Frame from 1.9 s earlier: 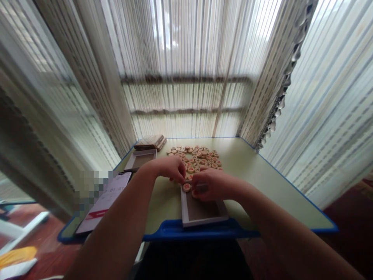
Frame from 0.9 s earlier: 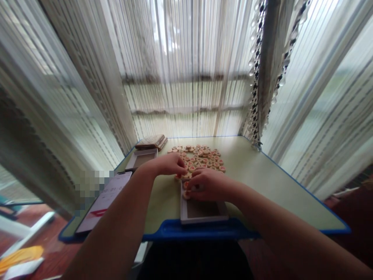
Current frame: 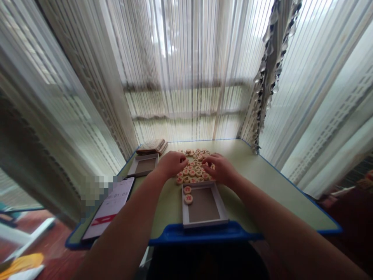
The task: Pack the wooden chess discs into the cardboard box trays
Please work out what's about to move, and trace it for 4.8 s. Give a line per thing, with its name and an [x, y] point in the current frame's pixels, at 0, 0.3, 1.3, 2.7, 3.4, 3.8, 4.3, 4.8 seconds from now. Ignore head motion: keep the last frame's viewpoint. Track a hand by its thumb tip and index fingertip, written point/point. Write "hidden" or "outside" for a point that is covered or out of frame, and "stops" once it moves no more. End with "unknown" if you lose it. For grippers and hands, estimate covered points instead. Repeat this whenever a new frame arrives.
round wooden chess disc with red character: hidden hidden hidden hidden [185, 168] [193, 168] [196, 181] [196, 188]
left hand: [188, 159]/[183, 165] [191, 163]/[186, 167] [193, 174]/[193, 173] [175, 176]/[173, 172] [186, 172]/[185, 171] [196, 171]/[194, 174] [188, 178]/[183, 181] [183, 184]/[183, 184]
right hand: [204, 165]/[202, 165] [213, 158]/[210, 158] [214, 162]/[212, 161] [202, 181]/[202, 178] [200, 182]/[193, 169] [196, 176]/[196, 171] [198, 185]/[197, 181] [200, 190]/[198, 189]

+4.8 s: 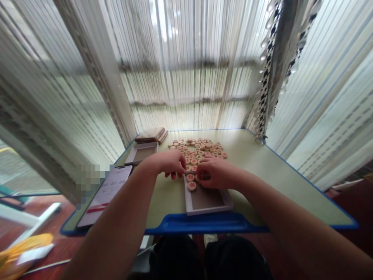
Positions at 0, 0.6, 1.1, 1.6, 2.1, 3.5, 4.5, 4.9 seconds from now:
round wooden chess disc with red character: [198, 178] [197, 177] [199, 179] [198, 177] [190, 175] stops
left hand: [185, 174]/[184, 174] [184, 174]/[185, 175] [190, 178]/[184, 177] [189, 176]/[184, 177] [185, 170]/[183, 176] [185, 145]/[181, 152] [180, 132]/[184, 143] [179, 131]/[182, 142]
right hand: [203, 180]/[201, 179] [201, 180]/[200, 179] [202, 182]/[201, 180] [201, 181]/[199, 179] [191, 179]/[190, 174] [198, 184]/[197, 180] [194, 187]/[192, 186] [200, 169]/[209, 175]

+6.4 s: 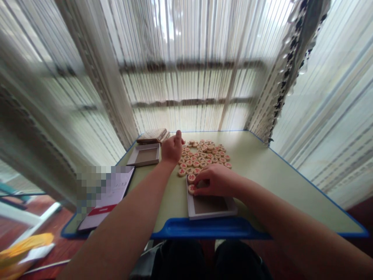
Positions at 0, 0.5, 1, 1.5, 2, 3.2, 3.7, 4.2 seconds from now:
left hand: [180, 132]/[184, 145] [185, 135]/[185, 147] [185, 135]/[185, 146] [199, 159]/[196, 162] [197, 165]/[196, 164] [195, 165]/[197, 164] [199, 166]/[197, 161] [199, 162]/[196, 158]
right hand: [194, 192]/[195, 188] [195, 191]/[197, 186] [194, 191]/[197, 189] [204, 161]/[203, 160] [214, 149]/[213, 148] [205, 162]/[203, 160] [208, 159]/[207, 159] [205, 160]/[205, 158]

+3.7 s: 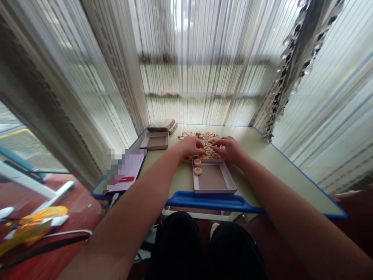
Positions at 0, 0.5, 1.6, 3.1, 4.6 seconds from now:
round wooden chess disc with red character: hidden hidden [210, 168] [212, 161] [204, 162]
left hand: [205, 154]/[204, 150] [205, 151]/[203, 147] [196, 159]/[193, 160] [199, 153]/[197, 156] [200, 140]/[197, 143]
right hand: [214, 148]/[213, 148] [212, 149]/[211, 147] [212, 169]/[211, 165] [215, 162]/[212, 162] [206, 166]/[204, 162]

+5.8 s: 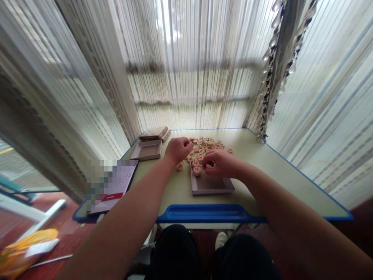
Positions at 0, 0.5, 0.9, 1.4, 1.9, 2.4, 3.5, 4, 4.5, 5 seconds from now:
left hand: [191, 144]/[189, 149] [191, 144]/[190, 149] [186, 143]/[185, 145] [187, 152]/[189, 153] [192, 150]/[193, 152] [182, 153]/[187, 151] [177, 152]/[182, 150] stops
right hand: [207, 169]/[204, 172] [207, 173]/[199, 176] [213, 149]/[210, 148] [226, 147]/[223, 144] [231, 149]/[227, 147] [231, 147]/[228, 147] [211, 147]/[209, 147] [215, 149]/[213, 150] [214, 149]/[214, 146] [218, 150]/[213, 150]

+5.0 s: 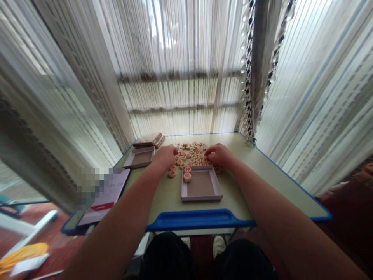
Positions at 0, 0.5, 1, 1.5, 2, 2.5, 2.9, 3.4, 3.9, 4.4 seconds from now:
round wooden chess disc: hidden hidden hidden hidden hidden hidden hidden [171, 161] [187, 150] [194, 152]
left hand: [171, 157]/[177, 155] [170, 160]/[172, 157] [177, 174]/[169, 178] [172, 159]/[168, 165] [164, 159]/[165, 156] [168, 161]/[167, 157] [170, 162]/[172, 161] [170, 165]/[170, 164] [188, 156]/[188, 149] [196, 157]/[195, 152]
right hand: [209, 155]/[204, 155] [219, 154]/[221, 153] [219, 173]/[221, 171] [214, 163]/[214, 162] [206, 162]/[203, 164] [206, 161]/[203, 161] [205, 161]/[202, 161] [201, 164]/[198, 163] [197, 160]/[195, 157] [195, 158]/[195, 155]

